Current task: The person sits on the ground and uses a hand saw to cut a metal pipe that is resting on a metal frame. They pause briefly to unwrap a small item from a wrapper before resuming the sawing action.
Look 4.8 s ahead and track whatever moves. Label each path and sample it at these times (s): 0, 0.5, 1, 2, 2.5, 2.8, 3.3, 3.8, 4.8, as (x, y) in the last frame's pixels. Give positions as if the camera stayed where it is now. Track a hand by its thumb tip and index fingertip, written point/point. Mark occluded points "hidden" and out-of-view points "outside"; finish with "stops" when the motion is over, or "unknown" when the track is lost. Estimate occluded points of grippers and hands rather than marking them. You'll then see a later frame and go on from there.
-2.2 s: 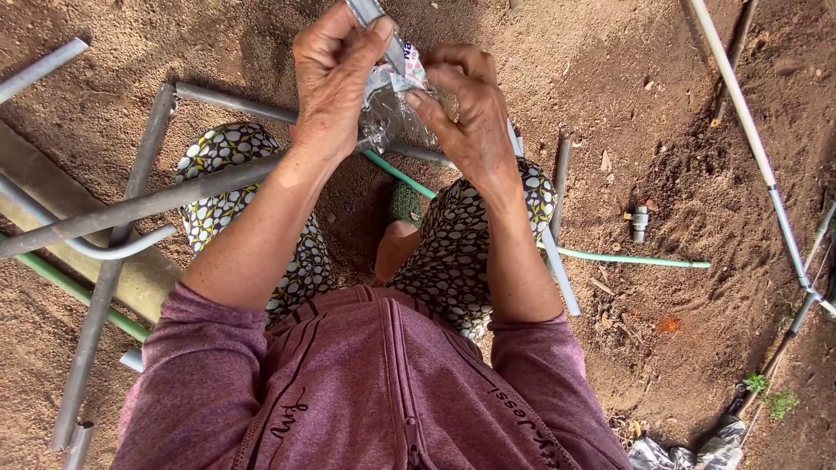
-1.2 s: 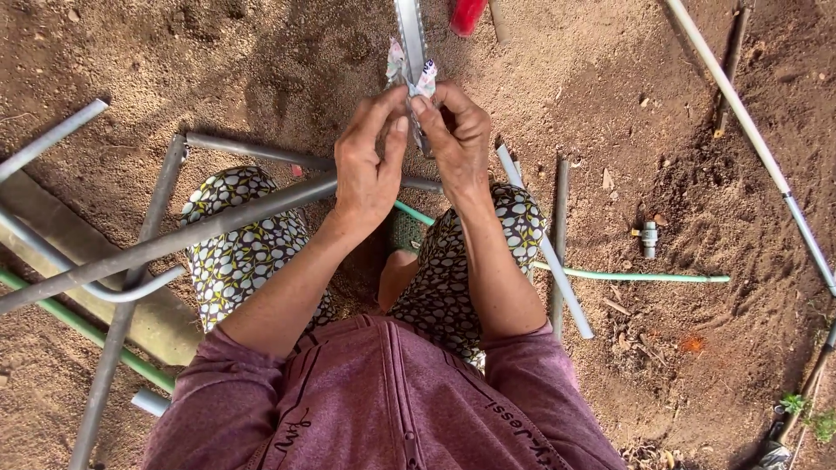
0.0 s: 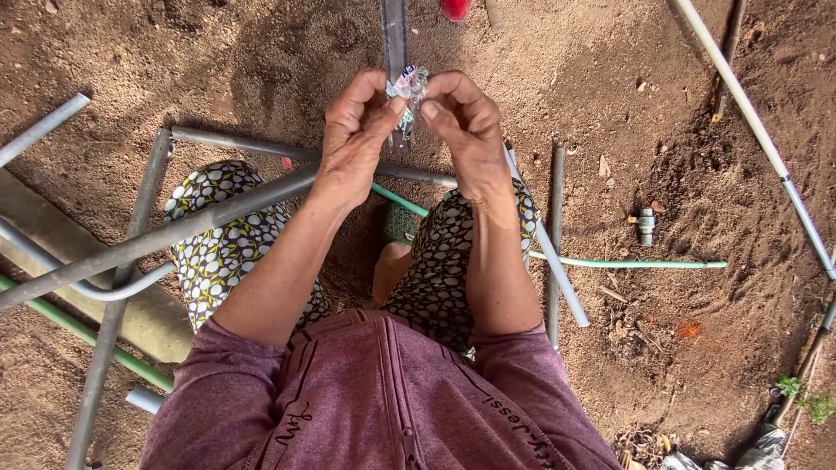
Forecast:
thin metal saw blade: (393, 26) (377, 34) (427, 28) (448, 31) (458, 33) (451, 35) (447, 38) (443, 37) (461, 46)
crumpled printed plastic wrapper: (406, 95) (397, 99) (407, 111) (428, 98) (427, 104) (430, 99) (426, 107) (423, 104) (457, 102)
left hand: (402, 104)/(402, 101) (395, 108)/(393, 96) (416, 130)/(375, 57) (424, 132)/(392, 57) (396, 109)/(384, 86) (420, 130)/(411, 115) (416, 119)/(411, 124) (413, 111)/(408, 112) (357, 118)/(353, 122)
right hand: (422, 112)/(421, 100) (439, 93)/(425, 88) (413, 120)/(410, 81) (414, 103)/(400, 84) (421, 96)/(402, 94) (423, 94)/(391, 80) (428, 95)/(393, 85) (422, 98)/(397, 97) (438, 100)/(415, 102)

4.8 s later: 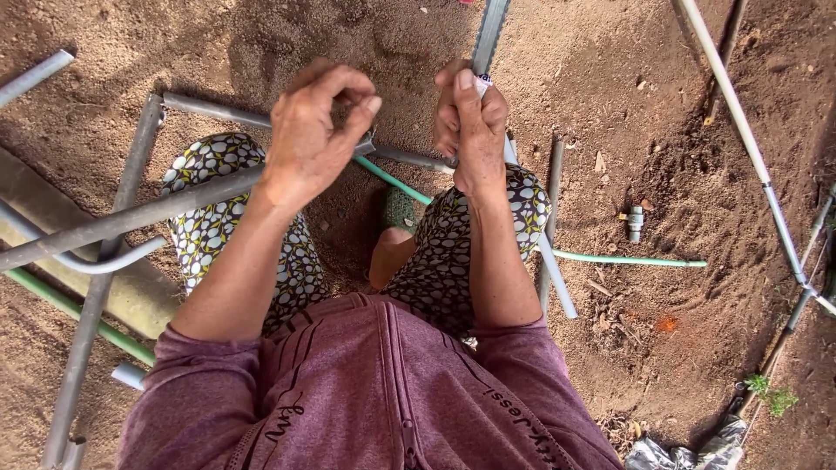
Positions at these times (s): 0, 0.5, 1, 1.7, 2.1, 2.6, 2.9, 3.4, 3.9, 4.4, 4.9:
long dark gray pipe: (157, 210) (157, 210) (161, 199) (155, 154) (159, 148) (164, 145) (167, 144) (168, 140) (166, 140) (142, 126) (140, 134)
thin metal saw blade: (491, 26) (424, 35) (467, 43) (406, 54) (404, 31) (405, 38) (404, 35) (400, 39) (382, 29) (359, 37) (358, 20)
crumpled printed plastic wrapper: (481, 87) (429, 109) (439, 122) (421, 94) (414, 72) (420, 79) (415, 75) (412, 76) (392, 62) (373, 74) (371, 58)
left hand: (372, 96)/(368, 100) (386, 109)/(374, 123) (365, 141)/(351, 110) (354, 39)/(345, 30) (367, 48)/(362, 39) (367, 59)/(361, 37) (367, 60)/(362, 41) (369, 40)/(354, 38) (349, 38)/(338, 35) (312, 4)/(304, 14) (307, 17)/(305, 17)
right hand: (462, 83)/(436, 83) (413, 105)/(397, 94) (425, 122)/(404, 112) (424, 98)/(422, 88) (420, 73)/(423, 80) (425, 78)/(424, 68) (424, 81)/(422, 79) (419, 82)/(421, 78) (398, 70)/(414, 49) (386, 75)/(390, 79) (382, 66)/(387, 72)

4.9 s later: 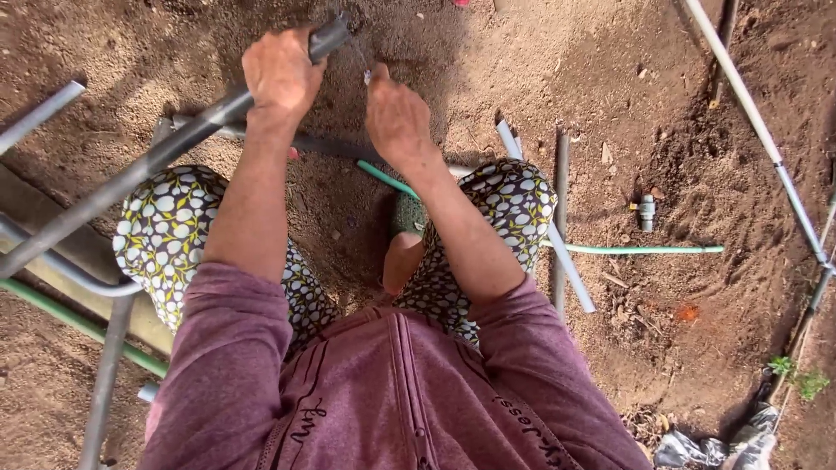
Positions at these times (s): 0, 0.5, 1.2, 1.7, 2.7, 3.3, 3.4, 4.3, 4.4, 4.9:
long dark gray pipe: (151, 163) (147, 164) (141, 160) (149, 157) (156, 162) (167, 168) (168, 171) (147, 174) (137, 165) (134, 169)
thin metal saw blade: (354, 42) (359, 55) (356, 55) (369, 69) (362, 58) (369, 53) (367, 54) (354, 35) (353, 42) (346, 41)
crumpled printed plastic wrapper: (368, 77) (372, 95) (375, 92) (386, 106) (382, 98) (381, 83) (382, 90) (369, 72) (370, 80) (365, 79)
left hand: (305, 44)/(303, 43) (304, 45)/(299, 53) (307, 29)/(301, 47) (317, 43)/(305, 60) (329, 80)/(315, 69) (342, 90)/(332, 83) (338, 87)/(332, 74) (316, 47)/(311, 47) (301, 27)/(302, 45) (294, 38)/(295, 49)
right hand: (379, 84)/(384, 89) (385, 94)/(381, 83) (387, 89)/(390, 85) (391, 101)/(390, 93) (392, 99)/(398, 97) (392, 91)/(394, 86) (394, 94)/(396, 87) (380, 78)/(383, 74) (378, 83)/(383, 88) (378, 92)/(381, 94)

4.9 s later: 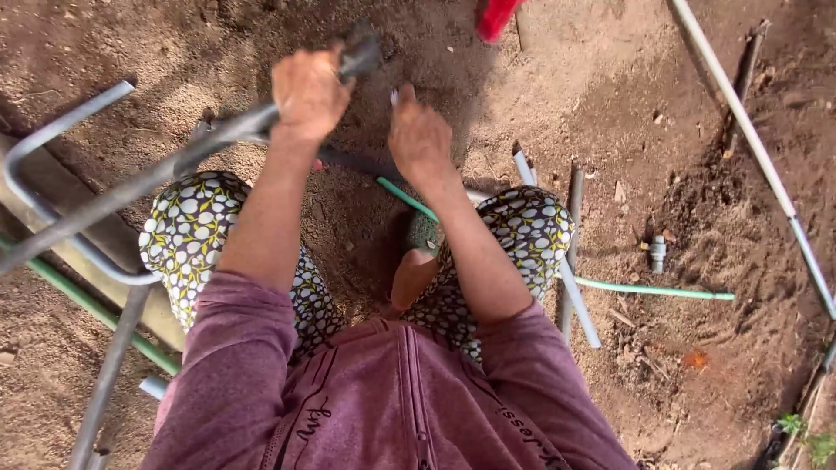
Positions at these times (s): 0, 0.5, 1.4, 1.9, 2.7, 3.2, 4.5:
long dark gray pipe: (172, 166) (177, 162) (191, 177) (183, 183) (178, 157) (187, 172) (187, 173)
left hand: (332, 55)/(331, 65) (334, 65)/(337, 62) (349, 81)/(349, 83) (348, 105)/(356, 96) (336, 77)/(330, 72) (354, 75)/(350, 76) (365, 104)/(357, 85)
right hand: (406, 109)/(409, 111) (406, 110)/(407, 109) (403, 98)/(405, 93) (400, 108)/(401, 108) (404, 104)/(407, 104) (412, 97)/(411, 93) (413, 105)/(413, 103)

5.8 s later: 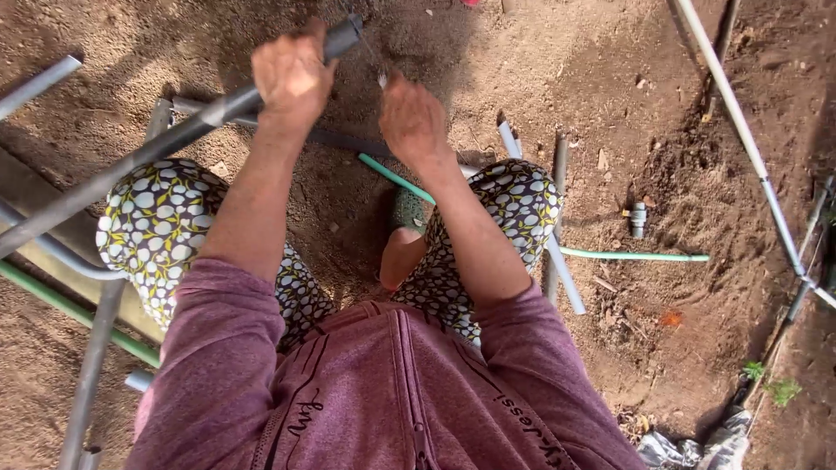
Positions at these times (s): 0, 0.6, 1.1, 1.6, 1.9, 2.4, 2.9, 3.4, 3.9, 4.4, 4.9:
long dark gray pipe: (157, 149) (159, 148) (177, 154) (172, 162) (161, 149) (181, 156) (181, 154) (171, 151) (158, 144) (156, 139) (168, 151)
thin metal saw blade: (367, 44) (378, 59) (380, 44) (375, 49) (377, 67) (379, 41) (370, 26) (372, 37) (384, 66) (381, 66) (377, 48)
crumpled printed plastic wrapper: (383, 81) (397, 101) (394, 77) (392, 83) (399, 108) (393, 73) (380, 57) (388, 71) (399, 105) (397, 103) (393, 82)
left hand: (323, 40)/(316, 37) (316, 36)/(314, 32) (336, 50)/(327, 34) (349, 86)/(339, 68) (326, 38)/(316, 43) (346, 41)/(337, 57) (335, 47)/(336, 49) (334, 38)/(329, 41) (318, 38)/(320, 24) (315, 20)/(314, 20) (328, 44)/(325, 32)
right hand: (393, 87)/(393, 90) (409, 98)/(411, 93) (410, 92)/(406, 98) (412, 78)/(410, 67) (409, 101)/(409, 85) (405, 79)/(405, 80) (396, 61)/(401, 55) (399, 80)/(404, 75) (407, 96)/(408, 92) (403, 100)/(408, 83) (402, 84)/(405, 90)

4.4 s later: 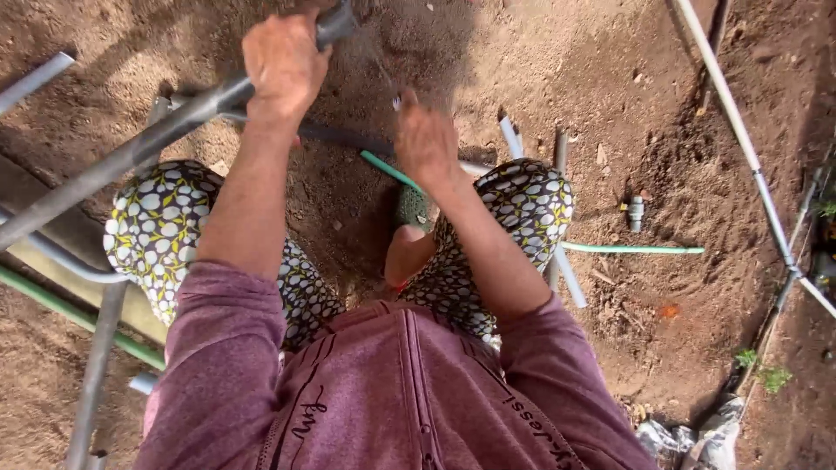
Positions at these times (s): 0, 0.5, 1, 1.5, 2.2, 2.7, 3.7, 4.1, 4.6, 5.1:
long dark gray pipe: (151, 141) (164, 152) (169, 180) (160, 177) (136, 147) (153, 158) (166, 165) (158, 163) stops
thin metal saw blade: (380, 64) (377, 46) (392, 46) (379, 30) (373, 64) (379, 50) (374, 27) stops
crumpled printed plastic wrapper: (397, 102) (392, 80) (401, 83) (390, 65) (397, 111) (395, 88) (388, 61) (384, 63) stops
left hand: (313, 18)/(312, 17) (326, 41)/(323, 30) (351, 74)/(349, 65) (351, 49)/(347, 52) (303, 28)/(310, 24) (318, 34)/(322, 28) (338, 37)/(337, 40) (329, 37)/(328, 39) (328, 32)/(328, 38) (329, 43)/(328, 44)
right hand: (403, 99)/(408, 81) (401, 83)/(405, 89) (412, 88)/(411, 77) (405, 72)/(404, 72) (410, 95)/(417, 88) (404, 90)/(408, 87) (400, 66)/(403, 65) (397, 72)/(400, 72) (388, 70)/(394, 71) (395, 74)/(399, 69)

